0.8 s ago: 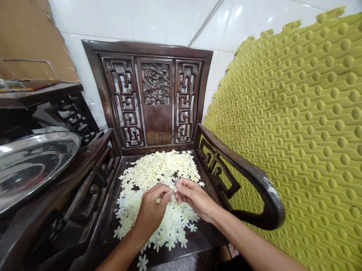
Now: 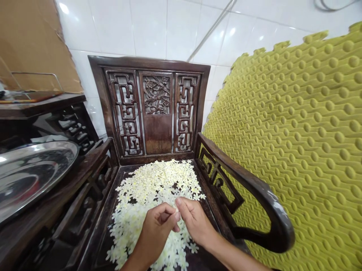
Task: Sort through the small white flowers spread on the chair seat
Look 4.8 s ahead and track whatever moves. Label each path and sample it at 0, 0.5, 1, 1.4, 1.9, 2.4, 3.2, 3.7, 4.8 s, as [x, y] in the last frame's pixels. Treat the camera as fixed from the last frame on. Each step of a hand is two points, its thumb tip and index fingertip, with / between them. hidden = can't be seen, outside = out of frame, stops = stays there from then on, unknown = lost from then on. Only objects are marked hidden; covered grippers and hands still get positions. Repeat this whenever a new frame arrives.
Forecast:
small stack of white flowers: [176, 210] [176, 203] [174, 207] [176, 205] [172, 201] [173, 200] [172, 200] [173, 202] [167, 201]
left hand: [180, 212]/[179, 222] [177, 206]/[176, 217] [178, 208]/[176, 219] [178, 208]/[176, 217] [173, 202]/[172, 207] [173, 201]/[169, 203] [175, 206]/[169, 202] [171, 205]/[172, 204] [165, 203]/[168, 204]
right hand: [177, 200]/[183, 218] [180, 191]/[180, 206] [175, 202]/[178, 214] [177, 197]/[182, 213] [175, 199]/[174, 201] [176, 199]/[173, 202] [176, 199]/[172, 201] [175, 200]/[171, 201] [182, 195]/[179, 198]

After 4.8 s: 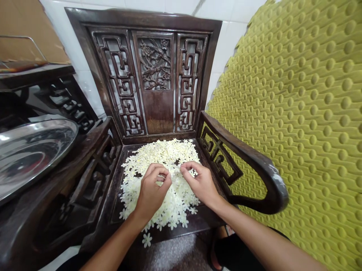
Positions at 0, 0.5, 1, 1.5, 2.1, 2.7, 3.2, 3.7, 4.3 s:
left hand: [168, 175]/[171, 176] [168, 175]/[169, 176] [174, 178]/[175, 180] [174, 177]/[174, 179] [173, 177]/[174, 179] [175, 177]/[176, 179] [171, 175]/[172, 178] [173, 175]/[174, 178] [176, 177]/[177, 179]
right hand: [184, 169]/[181, 171] [179, 173]/[178, 170] [181, 175]/[178, 178] [182, 173]/[179, 176] [179, 175]/[177, 177] [182, 175]/[179, 178] [187, 165]/[188, 163] [186, 167]/[184, 168] [180, 178]/[178, 182]

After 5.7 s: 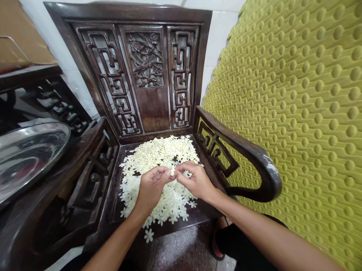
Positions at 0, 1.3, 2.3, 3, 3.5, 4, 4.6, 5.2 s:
right hand: [176, 173]/[175, 177] [182, 177]/[179, 181] [175, 174]/[174, 178] [180, 172]/[177, 173] [181, 169]/[180, 172] [175, 171]/[174, 175] [176, 173]/[174, 176] [177, 174]/[175, 175]

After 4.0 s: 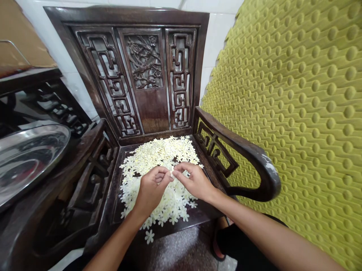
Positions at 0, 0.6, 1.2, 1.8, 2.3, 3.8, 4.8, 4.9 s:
left hand: [171, 173]/[170, 175] [172, 174]/[171, 173] [172, 172]/[171, 173] [170, 172]/[170, 175] [172, 174]/[173, 174] [164, 170]/[163, 173] [176, 172]/[172, 173] [174, 172]/[171, 173]

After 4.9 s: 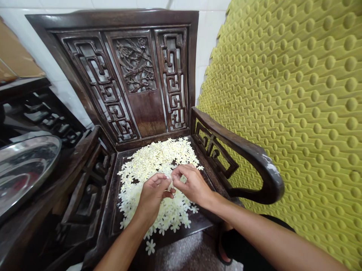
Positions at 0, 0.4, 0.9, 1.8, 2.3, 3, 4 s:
small stack of white flowers: [170, 181] [166, 182] [171, 182] [171, 176] [169, 173] [172, 176] [172, 176]
left hand: [171, 178]/[168, 180] [168, 176]/[162, 178] [172, 178]/[171, 179] [171, 177]/[169, 175] [169, 175]/[166, 170] [172, 177]/[168, 174] [171, 179]/[171, 175]
right hand: [175, 177]/[174, 180] [180, 168]/[178, 171] [174, 173]/[174, 178] [176, 174]/[172, 176] [173, 175]/[174, 177] stops

